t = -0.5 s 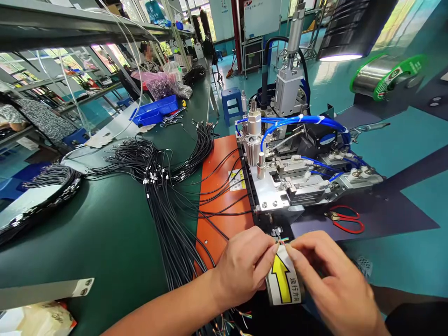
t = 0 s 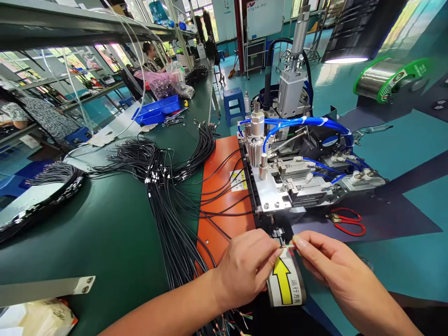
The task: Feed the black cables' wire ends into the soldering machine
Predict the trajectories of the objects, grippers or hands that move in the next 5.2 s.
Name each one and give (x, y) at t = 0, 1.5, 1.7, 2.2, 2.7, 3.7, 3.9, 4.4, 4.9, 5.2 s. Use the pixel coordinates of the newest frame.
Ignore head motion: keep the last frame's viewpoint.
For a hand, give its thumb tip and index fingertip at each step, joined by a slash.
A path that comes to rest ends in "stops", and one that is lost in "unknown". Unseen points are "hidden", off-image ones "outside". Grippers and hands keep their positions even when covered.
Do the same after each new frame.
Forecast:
black cable with colored wire ends: (286, 246) (281, 239) (280, 235) (276, 231) (276, 231) (277, 231) (279, 233) (277, 231) stops
left hand: (280, 255)/(283, 257) (272, 250)/(280, 241) (266, 244)/(277, 239) (261, 240)/(273, 236) (262, 239)/(272, 236) (265, 243)/(272, 239) stops

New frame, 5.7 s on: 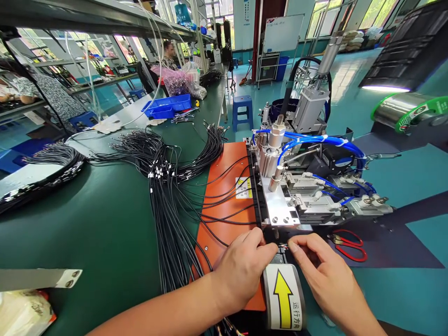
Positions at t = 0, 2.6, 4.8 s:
black cable with colored wire ends: (281, 245) (236, 235) (236, 235)
black cable with colored wire ends: hidden (211, 284) (278, 268)
left hand: (266, 255)/(275, 255) (208, 272)/(214, 280) (277, 272)/(281, 269)

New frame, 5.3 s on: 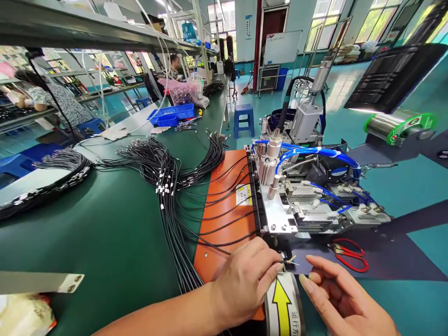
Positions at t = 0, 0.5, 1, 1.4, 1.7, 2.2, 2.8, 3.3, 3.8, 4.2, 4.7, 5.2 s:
black cable with colored wire ends: (286, 261) (281, 253) (282, 256) (283, 257) stops
left hand: (278, 267)/(282, 268) (272, 258)/(276, 266) (273, 261)/(277, 268) (276, 264)/(278, 271) (278, 266)/(277, 276) (278, 266)/(275, 276) (277, 264)/(278, 272) (277, 266)/(279, 272) (275, 266)/(278, 273) (274, 266)/(279, 273) stops
right hand: (307, 284)/(305, 260) (297, 276)/(294, 256) (296, 276)/(289, 259) (298, 282)/(292, 260) (298, 284)/(293, 258) (294, 278)/(291, 260) (290, 277)/(284, 269) (302, 257)/(296, 255) (295, 246)/(295, 261) (296, 252)/(301, 274) (294, 256)/(296, 279) (292, 256)/(289, 272)

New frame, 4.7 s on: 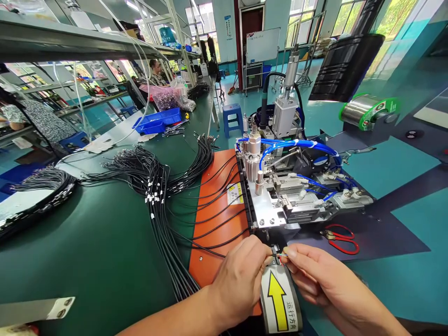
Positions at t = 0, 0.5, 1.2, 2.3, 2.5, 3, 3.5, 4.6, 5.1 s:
left hand: (266, 261)/(272, 268) (265, 258)/(271, 266) (267, 258)/(271, 265) (268, 260)/(272, 265) (267, 264)/(273, 259) (256, 260)/(271, 251) (258, 261)/(270, 254) stops
right hand: (284, 248)/(288, 271) (282, 249)/(281, 265) (288, 251)/(282, 251) (282, 247)/(280, 261) (281, 246)/(280, 260) (281, 243)/(276, 249) (280, 243)/(278, 250) (280, 243)/(278, 252) (284, 251)/(286, 251)

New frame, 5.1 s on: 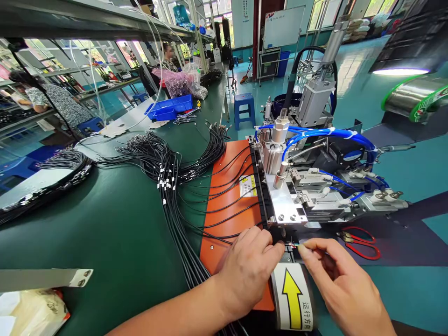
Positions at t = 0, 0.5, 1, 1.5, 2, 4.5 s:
black cable with colored wire ends: (288, 245) (288, 244) (289, 242) (289, 243) (289, 243) (243, 230)
right hand: (301, 249)/(301, 249) (298, 247)/(296, 254) (300, 245)/(294, 239) (298, 244)/(295, 247) unknown

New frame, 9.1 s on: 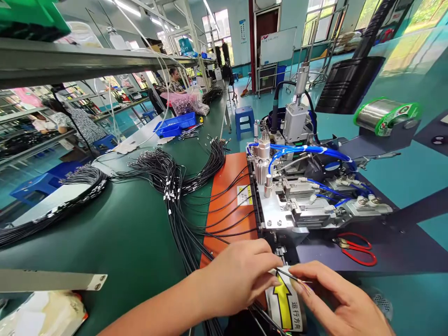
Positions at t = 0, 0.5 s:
black cable with colored wire ends: (286, 273) (278, 262)
left hand: (277, 277)/(282, 272) (271, 269)/(270, 277)
right hand: (293, 286)/(284, 275) (300, 280)/(297, 265)

